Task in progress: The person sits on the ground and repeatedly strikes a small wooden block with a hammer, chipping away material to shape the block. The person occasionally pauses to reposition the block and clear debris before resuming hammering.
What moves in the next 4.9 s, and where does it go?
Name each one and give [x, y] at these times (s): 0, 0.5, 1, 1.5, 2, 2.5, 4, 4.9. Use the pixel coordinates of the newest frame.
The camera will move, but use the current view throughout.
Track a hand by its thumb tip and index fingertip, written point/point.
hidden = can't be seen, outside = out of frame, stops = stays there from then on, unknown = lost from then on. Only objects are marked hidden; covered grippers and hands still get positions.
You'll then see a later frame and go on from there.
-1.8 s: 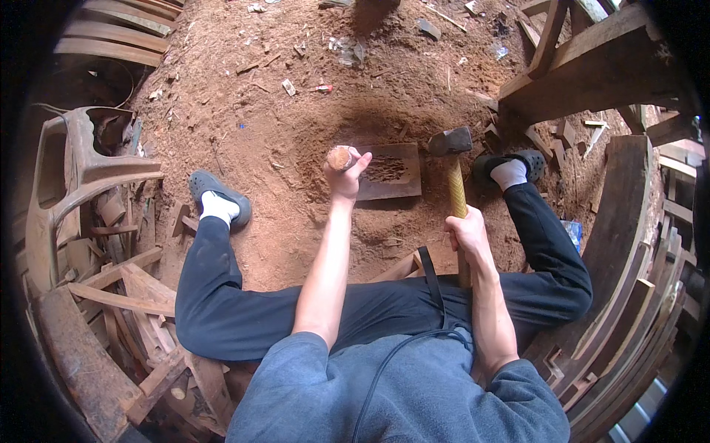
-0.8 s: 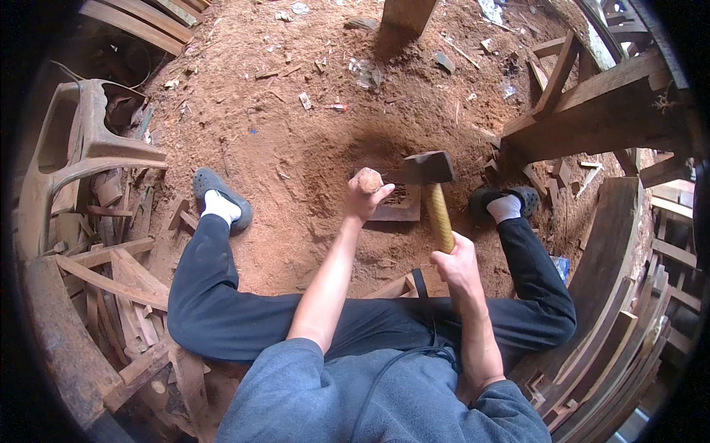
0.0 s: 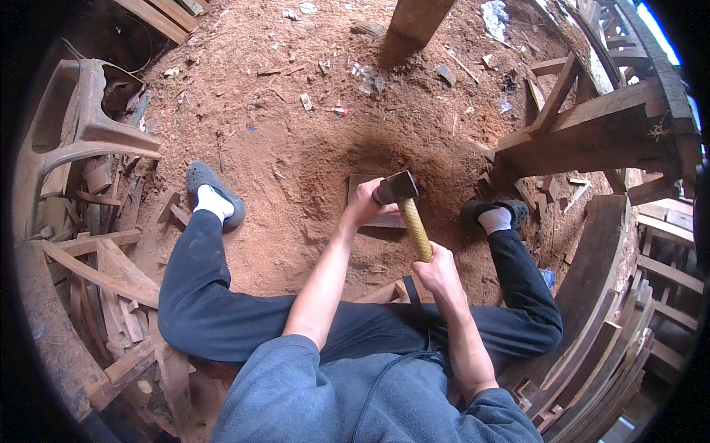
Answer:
hammer with yellow handle: [413, 224] [395, 227] [405, 225] [408, 224] [406, 224] [401, 223] stops
chisel with wooden handle: [374, 196] [359, 197] [369, 197] [375, 197] [372, 197] [369, 196] stops
left hand: [399, 209]/[394, 185] [379, 197]/[378, 191] [391, 215]/[393, 189] [392, 200]/[390, 185] [389, 200]/[388, 185] [384, 200]/[382, 187] [389, 194]/[384, 189] [380, 195]/[381, 184]
right hand: [419, 260]/[420, 252] [398, 259]/[407, 251] [407, 257]/[413, 247] [408, 257]/[411, 255] [409, 257]/[413, 253] [410, 255]/[411, 250] [413, 254]/[413, 249] [394, 253]/[410, 229]

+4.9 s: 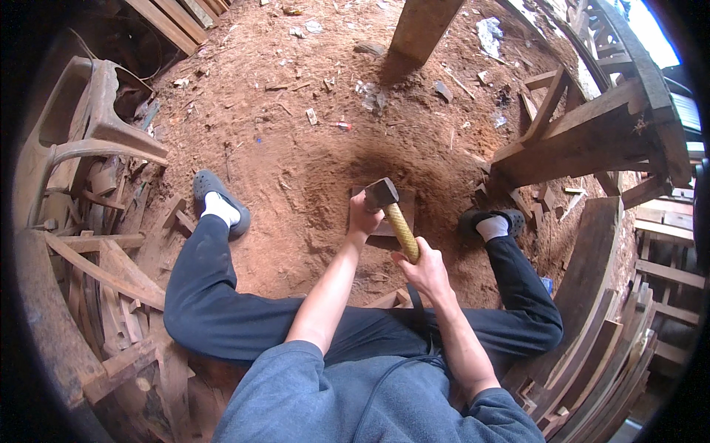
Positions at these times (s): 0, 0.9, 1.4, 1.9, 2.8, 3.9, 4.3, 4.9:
hammer with yellow handle: [399, 226] [424, 225] [514, 256] [604, 259] [448, 226] [465, 235] [462, 235] [459, 235]
chisel with wooden handle: [369, 205] [386, 204] [392, 205] [390, 205] [376, 206] [394, 215] [338, 184] [325, 183]
left hand: [382, 204]/[383, 194] [399, 205]/[394, 196] [400, 205]/[395, 200] [397, 207]/[393, 200] [391, 200]/[388, 197] [402, 217]/[401, 210] [361, 185]/[353, 183] [348, 181]/[337, 178]
right hand: [396, 258]/[411, 235] [419, 255]/[423, 254] [464, 242]/[467, 249] [533, 257]/[540, 258] [442, 252]/[442, 248] [449, 267]/[453, 266] stops

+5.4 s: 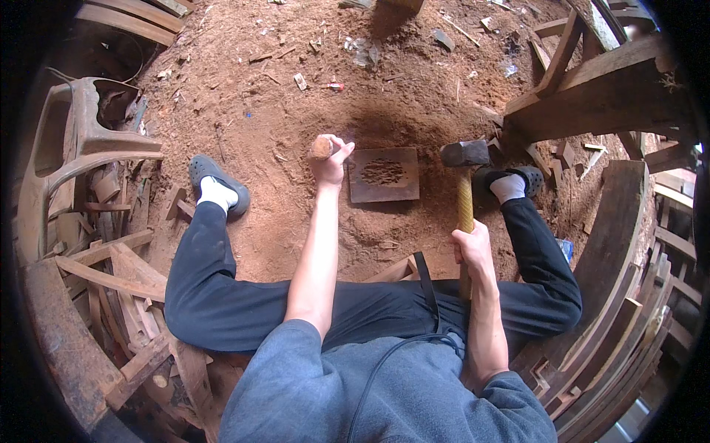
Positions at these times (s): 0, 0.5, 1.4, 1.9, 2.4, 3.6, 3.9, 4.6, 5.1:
hammer with yellow handle: [465, 198] [463, 199] [460, 200] [459, 200] [457, 200] [450, 201] stops
chisel with wooden handle: [323, 150] [323, 144] [351, 193] [355, 193] [351, 189] [348, 202] [351, 203] [343, 192] [344, 187]
left hand: [350, 143]/[338, 143] [348, 138]/[337, 136] [363, 215]/[356, 200] [363, 217]/[342, 187] [356, 211]/[340, 186] [363, 221]/[340, 201] [366, 224]/[343, 206] [354, 210]/[333, 190] [355, 207]/[335, 188]

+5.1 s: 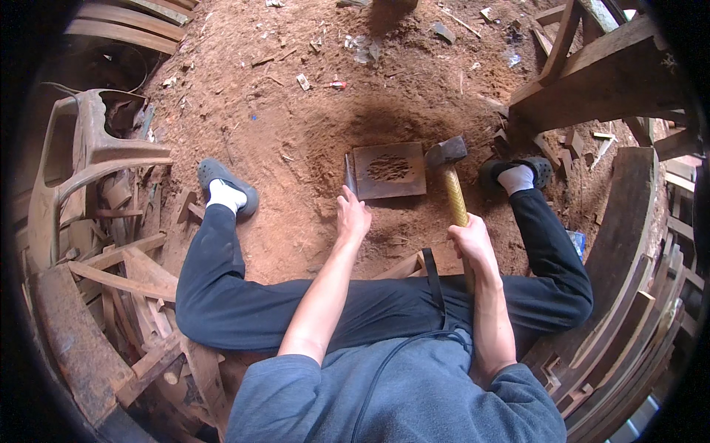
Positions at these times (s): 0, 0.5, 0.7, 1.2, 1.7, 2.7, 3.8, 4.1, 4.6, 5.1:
hammer with yellow handle: [455, 196] [454, 196] [454, 196] [453, 197] [452, 198] [452, 198] [421, 196] [401, 193] [402, 192] [407, 194]
chisel with wooden handle: [351, 184] [357, 182] [352, 183] [343, 176] [356, 187] [328, 174] [364, 166] [363, 166] [369, 163] [371, 168]
left hand: [363, 204]/[342, 186] [367, 204]/[349, 183] [364, 203]/[345, 183] [335, 187]/[336, 175] [348, 193]/[352, 188] [358, 169]/[340, 163] [384, 166]/[373, 156] [393, 167]/[381, 162] [399, 163]/[387, 159] [407, 167]/[398, 160]
right hand: [452, 229]/[454, 229] [451, 231]/[453, 230] [451, 231]/[455, 230] [450, 232]/[453, 231] [450, 232]/[453, 231] [450, 231]/[453, 232] [433, 238]/[435, 224] [420, 231]/[425, 222] [403, 230]/[415, 218] [411, 231]/[423, 222]

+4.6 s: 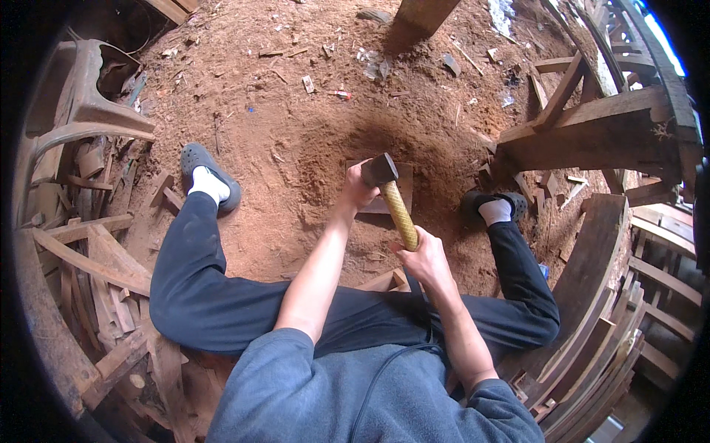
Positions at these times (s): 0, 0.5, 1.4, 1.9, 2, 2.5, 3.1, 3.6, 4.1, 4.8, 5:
hammer with yellow handle: [397, 210] [403, 213] [627, 289] [582, 212] [621, 267] [605, 249] [454, 213] [457, 226] [478, 225] [490, 225] [485, 225]
chisel with wooden handle: [365, 177] [368, 183] [386, 179] [394, 185] [393, 183] [398, 183] [395, 179] [407, 193] [401, 190] [411, 193] [380, 181]
left hand: [395, 182]/[384, 176] [402, 187]/[394, 179] [398, 183]/[393, 176] [403, 186]/[398, 180] [402, 184]/[397, 177] [406, 182]/[400, 178] [406, 181]/[401, 174] [416, 191]/[410, 187] [412, 190]/[406, 186] [420, 190]/[414, 185] [397, 189]/[389, 180]
right hand: [395, 247]/[406, 237] [403, 249]/[413, 241] [578, 267]/[588, 268] [515, 239]/[520, 239] [551, 247]/[559, 252] [538, 256]/[549, 251] [450, 255]/[452, 250] [450, 267]/[451, 263] [465, 265]/[469, 262] [476, 262]/[479, 260] [472, 263]/[477, 261]

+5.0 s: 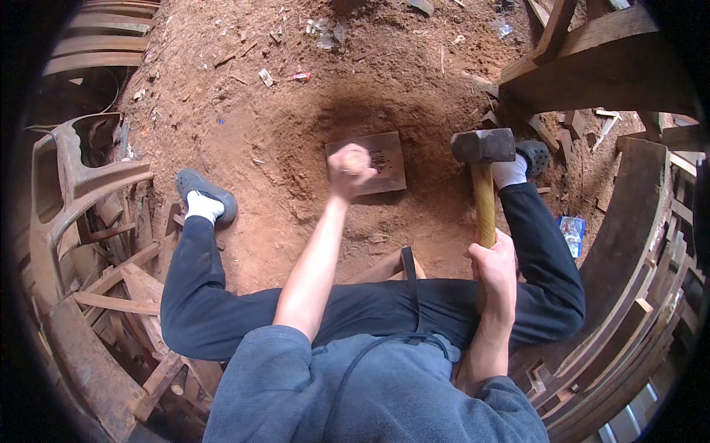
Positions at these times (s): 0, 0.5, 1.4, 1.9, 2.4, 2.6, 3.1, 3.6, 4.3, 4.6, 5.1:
hammer with yellow handle: [484, 199] [481, 200] [473, 203] [458, 205] [424, 208] [421, 213] [539, 226] [437, 205] [600, 242] [432, 221] [536, 302]
chisel with wooden handle: [354, 165] [352, 165] [353, 162] [382, 167] [384, 171] [381, 174] [389, 167] [396, 165] stops
left hand: [375, 169]/[364, 162] [370, 171]/[362, 162] [383, 168]/[370, 161] [402, 173]/[392, 163] [405, 180]/[398, 160] [403, 195]/[402, 166] [403, 172]/[396, 165] [407, 168]/[402, 163] [403, 162]/[397, 156] stops
right hand: [470, 249]/[476, 246] [467, 249]/[475, 247] [463, 251]/[468, 246] [449, 255]/[453, 246] [422, 252]/[432, 241] [415, 254]/[430, 246] [481, 272]/[497, 271] [445, 244]/[447, 238] [502, 285]/[513, 281] [437, 245]/[443, 242] [458, 260]/[463, 253]

